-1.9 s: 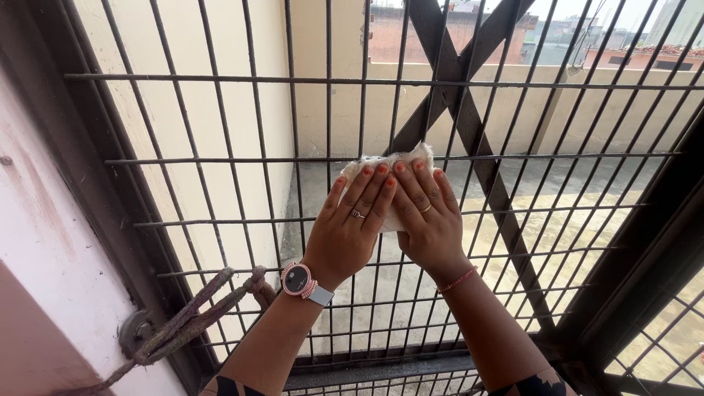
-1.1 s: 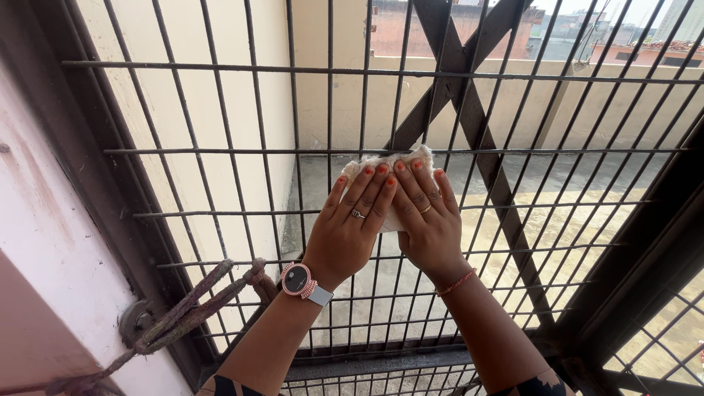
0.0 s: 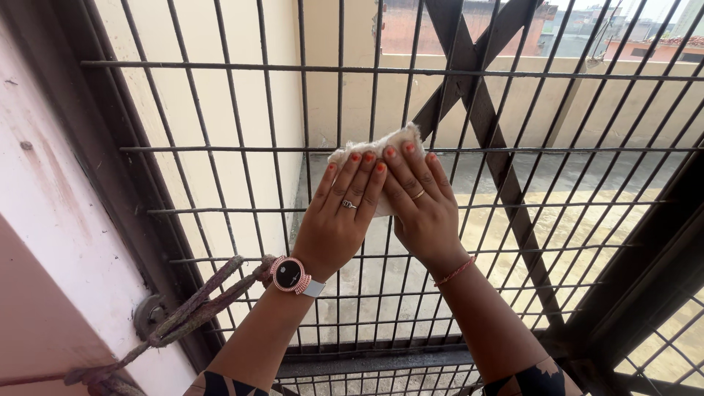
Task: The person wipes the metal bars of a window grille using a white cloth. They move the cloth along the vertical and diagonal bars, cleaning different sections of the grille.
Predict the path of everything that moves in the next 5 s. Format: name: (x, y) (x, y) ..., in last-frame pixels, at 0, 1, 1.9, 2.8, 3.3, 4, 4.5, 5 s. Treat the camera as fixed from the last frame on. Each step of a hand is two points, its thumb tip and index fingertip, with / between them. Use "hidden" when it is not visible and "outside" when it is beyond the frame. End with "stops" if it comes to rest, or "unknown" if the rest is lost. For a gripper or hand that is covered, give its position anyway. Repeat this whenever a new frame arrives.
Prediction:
white cloth: (380, 169) (308, 99) (324, 311) (398, 191) (385, 300) (466, 129) (446, 255) (451, 297)
left hand: (370, 197)/(379, 166) (301, 131)/(310, 87) (311, 326)/(316, 301) (383, 216)/(390, 184) (375, 314)/(381, 290) (453, 152)/(466, 115) (430, 273)/(441, 248) (448, 313)/(454, 286)
right hand: (393, 184)/(376, 162) (331, 120)/(301, 89) (338, 317)/(319, 298) (407, 203)/(390, 183) (396, 303)/(382, 289) (477, 141)/(464, 120) (454, 264)/(443, 247) (463, 301)/(452, 284)

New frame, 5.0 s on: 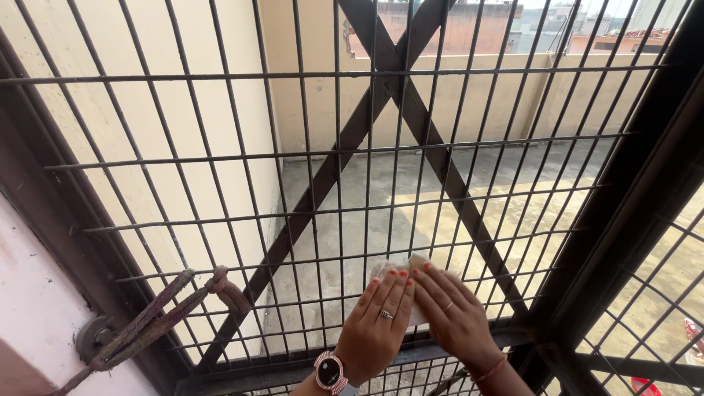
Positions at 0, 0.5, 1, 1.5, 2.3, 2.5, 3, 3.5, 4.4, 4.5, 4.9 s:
white cloth: (409, 287) (470, 137) (445, 271) (509, 197) (496, 242) (482, 283) (601, 144) (526, 215) (579, 154) (564, 87) (482, 206)
left hand: (406, 303)/(410, 276) (457, 160)/(467, 126) (435, 290)/(442, 266) (493, 229)/(501, 197) (486, 266)/(494, 240) (474, 304)/(482, 280) (582, 172)/(600, 139) (516, 235)/(527, 209) (557, 187)/(581, 156) (543, 129)/(565, 89) (468, 229)/(480, 203)
right hand: (422, 291)/(409, 274) (480, 147)/(465, 126) (456, 282)/(444, 264) (502, 207)/(499, 190) (503, 253)/(497, 237) (495, 296)/(482, 275) (595, 153)/(597, 130) (530, 226)/(528, 206) (567, 158)/(588, 137) (558, 99)/(564, 78) (492, 219)/(483, 199)

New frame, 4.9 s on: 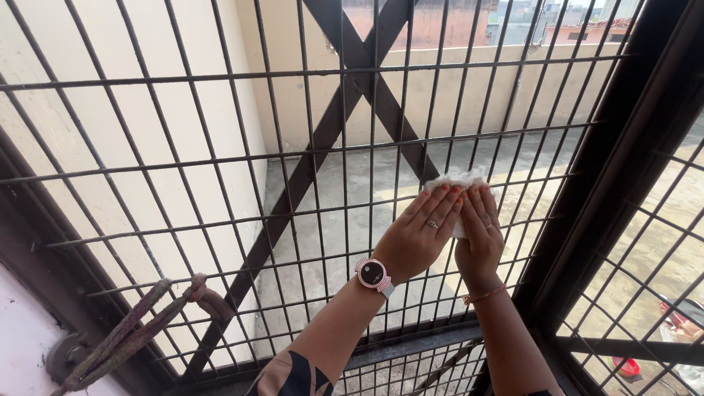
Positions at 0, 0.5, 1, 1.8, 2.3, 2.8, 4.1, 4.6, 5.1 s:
white cloth: (460, 200) (445, 275) (446, 294) (402, 203) (393, 299) (402, 261) (350, 311) (309, 165) (300, 233)
left hand: (447, 224)/(457, 198) (437, 292)/(445, 270) (436, 311)/(443, 287) (388, 228)/(396, 202) (382, 316)/(389, 294) (387, 282)/(393, 259) (340, 331)/(345, 309) (293, 193)/(293, 168) (285, 251)/(291, 225)
right hand: (471, 213)/(460, 194) (460, 286)/(449, 266) (457, 295)/(445, 280) (419, 218)/(406, 199) (409, 305)/(395, 289) (404, 261)/(398, 246) (366, 317)/(353, 304) (326, 184)/(311, 165) (316, 244)/(299, 226)

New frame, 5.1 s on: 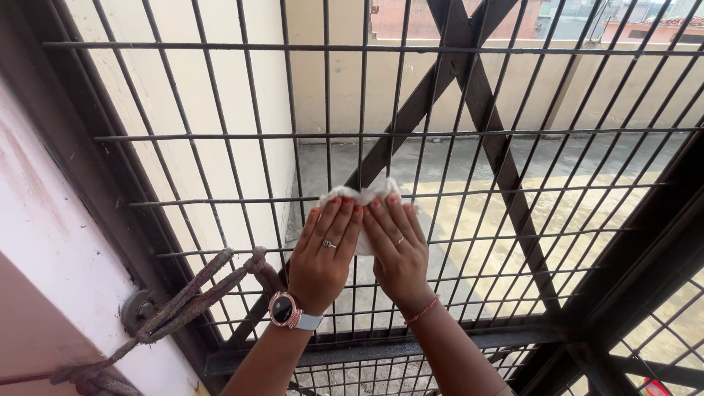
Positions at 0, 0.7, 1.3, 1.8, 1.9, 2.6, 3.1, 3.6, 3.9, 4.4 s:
white cloth: (364, 216) (362, 308) (297, 59) (306, 241) (307, 257) (295, 290) (244, 156) (291, 275) (294, 321) (303, 291)
left hand: (347, 232)/(357, 207) (352, 322)/(358, 302) (280, 84)/(289, 41) (288, 259)/(297, 235) (287, 273)/(298, 248) (275, 300)/(282, 279) (227, 186)/(232, 156) (274, 298)/(281, 274) (285, 336)/(287, 314) (314, 316)/(303, 293)
right hand: (378, 229)/(364, 209) (377, 317)/(364, 301) (318, 82)/(289, 49) (322, 252)/(303, 235) (322, 265)/(305, 249) (317, 301)/(297, 274) (264, 176)/(235, 150) (306, 289)/(289, 272) (306, 330)/(290, 312) (328, 305)/(305, 293)

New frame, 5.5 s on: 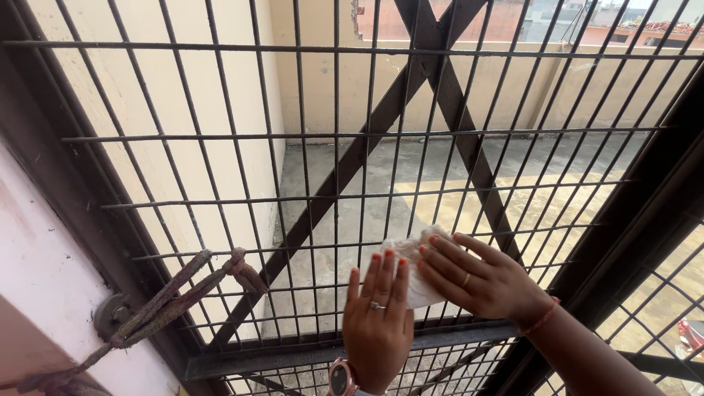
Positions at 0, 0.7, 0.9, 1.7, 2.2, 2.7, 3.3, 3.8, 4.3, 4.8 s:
white cloth: (416, 267) (345, 279) (390, 275) (483, 262) (274, 238) (434, 234) (522, 228) (293, 176) (444, 180) (555, 197)
left hand: (410, 297)/(402, 265) (357, 298)/(338, 274) (394, 298)/(385, 270) (472, 282)/(478, 250) (297, 264)/(273, 238) (434, 259)/(432, 232) (514, 244)/(518, 208) (297, 207)/(287, 171) (441, 211)/(444, 179) (549, 219)/(556, 188)
right hand: (432, 274)/(417, 263) (368, 292)/(344, 280) (411, 289)/(387, 276) (497, 282)/(474, 255) (304, 259)/(271, 241) (458, 251)/(432, 239) (539, 237)/(513, 212) (311, 200)/(282, 184) (465, 200)/(445, 191) (571, 212)/(549, 199)

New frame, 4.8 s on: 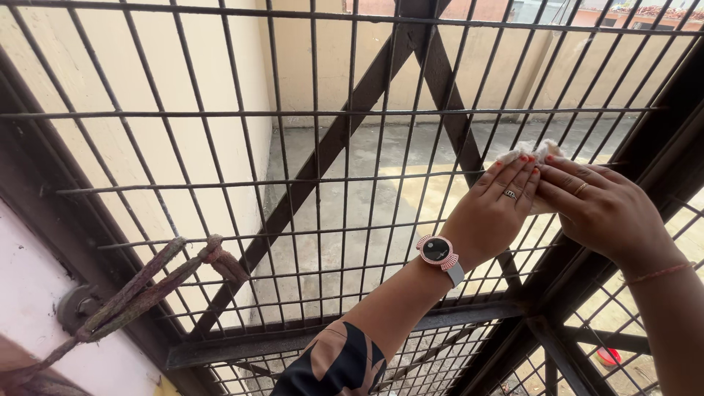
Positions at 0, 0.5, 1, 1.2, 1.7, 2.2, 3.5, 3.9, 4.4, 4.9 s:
white cloth: (533, 176) (246, 98) (376, 79) (472, 82) (602, 70) (522, 153) (474, 40) (439, 188) (406, 281) (429, 192)
left hand: (527, 199)/(535, 167) (247, 132)/(231, 82) (393, 119)/(377, 71) (466, 114)/(473, 69) (585, 98)/(601, 46) (514, 188)/(522, 155) (469, 88)/(482, 43) (425, 225)/(433, 194) (399, 310)/(405, 284) (424, 229)/(432, 195)
right hand: (549, 191)/(528, 178) (283, 131)/(251, 102) (403, 105)/(381, 87) (489, 100)/(468, 85) (611, 92)/(596, 71) (511, 166)/(524, 147) (465, 66)/(473, 35) (430, 204)/(434, 185) (405, 293)/(404, 275) (424, 202)/(428, 181)

